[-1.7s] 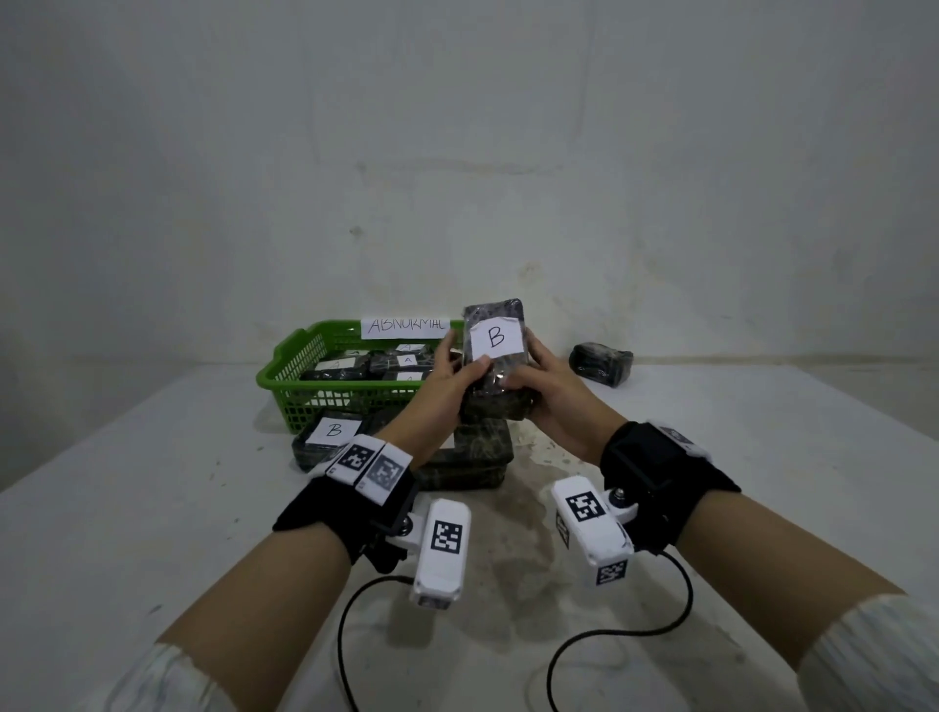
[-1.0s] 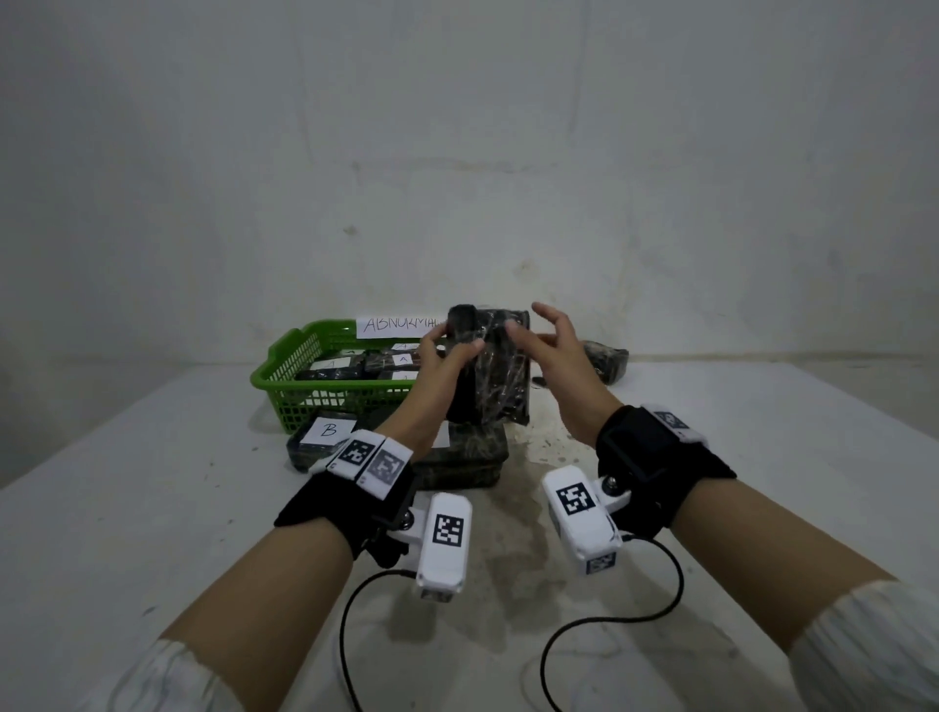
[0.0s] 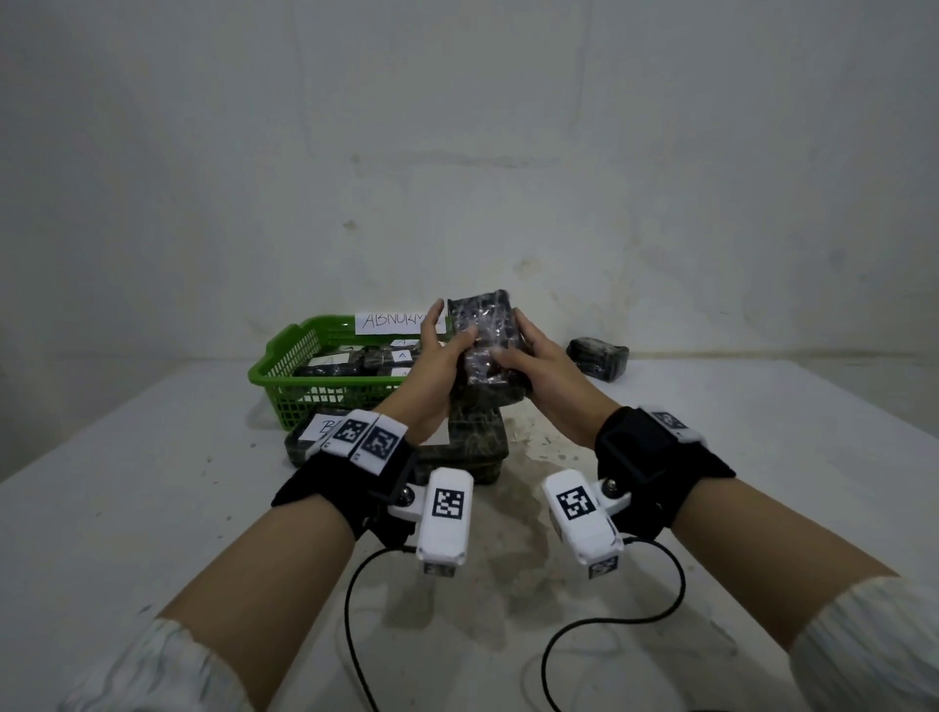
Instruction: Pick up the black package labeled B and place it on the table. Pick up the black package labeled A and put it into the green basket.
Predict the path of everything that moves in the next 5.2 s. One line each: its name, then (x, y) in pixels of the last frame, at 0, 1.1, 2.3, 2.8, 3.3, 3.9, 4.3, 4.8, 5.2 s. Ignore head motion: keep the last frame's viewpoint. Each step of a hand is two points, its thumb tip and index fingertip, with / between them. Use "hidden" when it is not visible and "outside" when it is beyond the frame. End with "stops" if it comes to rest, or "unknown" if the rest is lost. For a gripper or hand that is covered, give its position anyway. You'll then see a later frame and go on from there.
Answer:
black package labeled B: (486, 348) (494, 347) (507, 359) (522, 373) (515, 395) (536, 396) (522, 442) stops
black package labeled A: (597, 358) (597, 358) (597, 358) (597, 358) (597, 358) (597, 358) (597, 358) (597, 358) (585, 330)
left hand: (475, 327)/(444, 300) (491, 384)/(471, 291) (486, 313)/(486, 315) (477, 338)/(485, 335) (487, 347)/(490, 344) (495, 396)/(480, 368) (497, 388)/(495, 370) (523, 363)/(487, 354) (520, 365)/(493, 352)
right hand: (492, 348)/(497, 309) (529, 300)/(500, 303) (518, 308)/(533, 320) (512, 340)/(525, 350) (525, 349)/(510, 380) (531, 371)/(538, 388) (525, 414)/(534, 434) (559, 373)/(584, 364) (569, 361)/(586, 348)

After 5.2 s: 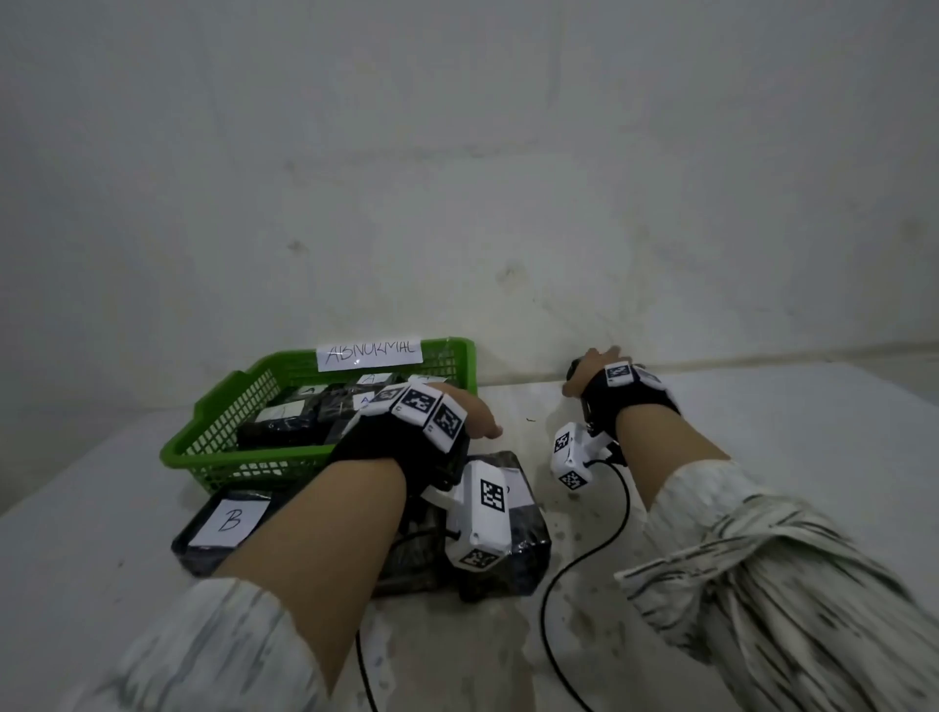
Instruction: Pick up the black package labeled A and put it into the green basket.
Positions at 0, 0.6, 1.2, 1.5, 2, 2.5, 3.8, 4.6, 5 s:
black package labeled A: (578, 370) (573, 384) (482, 416) (422, 436) (417, 439) (421, 432) (410, 457) (422, 441) (418, 445)
left hand: (497, 418)/(467, 396) (486, 416)/(462, 400) (469, 353)/(480, 337) (439, 368)/(448, 341) (443, 383)/(447, 331) (443, 392)/(438, 334) (444, 358)/(467, 357) (448, 421)/(446, 364) (442, 402)/(441, 367)
right hand: (569, 391)/(590, 371) (564, 376)/(582, 387) (518, 378)/(489, 384) (463, 355)/(448, 379) (468, 369)/(471, 373) (460, 409)/(472, 375) (472, 353)/(472, 350) (461, 389)/(479, 350) (450, 442)/(494, 343)

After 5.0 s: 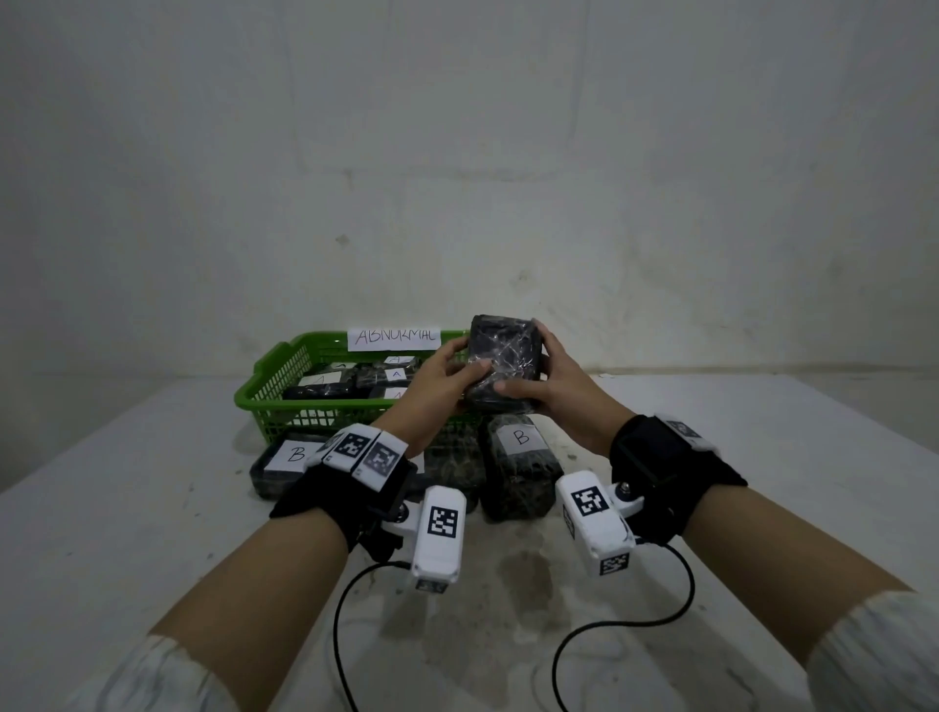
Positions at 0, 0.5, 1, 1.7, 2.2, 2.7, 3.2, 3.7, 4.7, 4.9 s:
black package labeled A: (502, 363) (502, 372) (500, 369) (488, 366) (502, 383) (485, 377) (474, 371) (472, 376) (483, 373) (500, 363)
left hand: (488, 359)/(483, 337) (478, 341)/(488, 335) (491, 335)/(481, 324) (469, 363)/(459, 322) (485, 342)/(483, 347) (471, 349)/(469, 331) (465, 335)/(469, 335) (449, 333)/(487, 356) (499, 373)/(479, 324) (522, 389)/(492, 309)
right hand: (494, 388)/(524, 321) (512, 334)/(508, 314) (495, 355)/(503, 314) (512, 344)/(530, 318) (499, 343)/(501, 333) (487, 370)/(483, 332) (489, 355)/(490, 318) (476, 359)/(471, 333) (516, 337)/(494, 331) (519, 331)/(497, 335)

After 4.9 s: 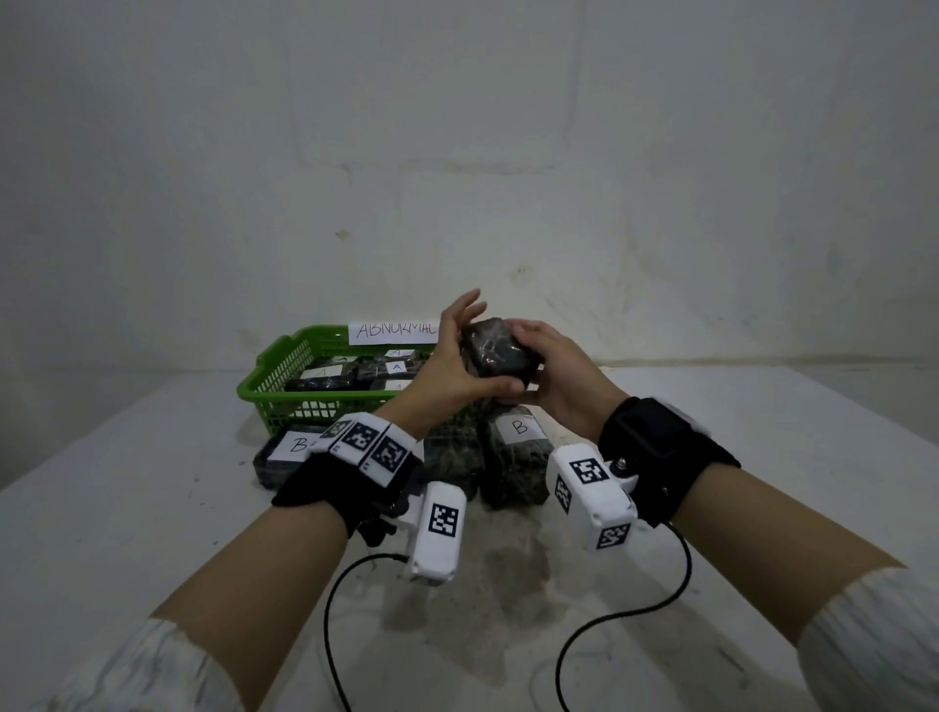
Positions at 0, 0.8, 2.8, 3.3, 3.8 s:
left hand: (520, 379)/(490, 300) (483, 339)/(491, 317) unknown
right hand: (517, 322)/(496, 326) (496, 343)/(493, 322) unknown

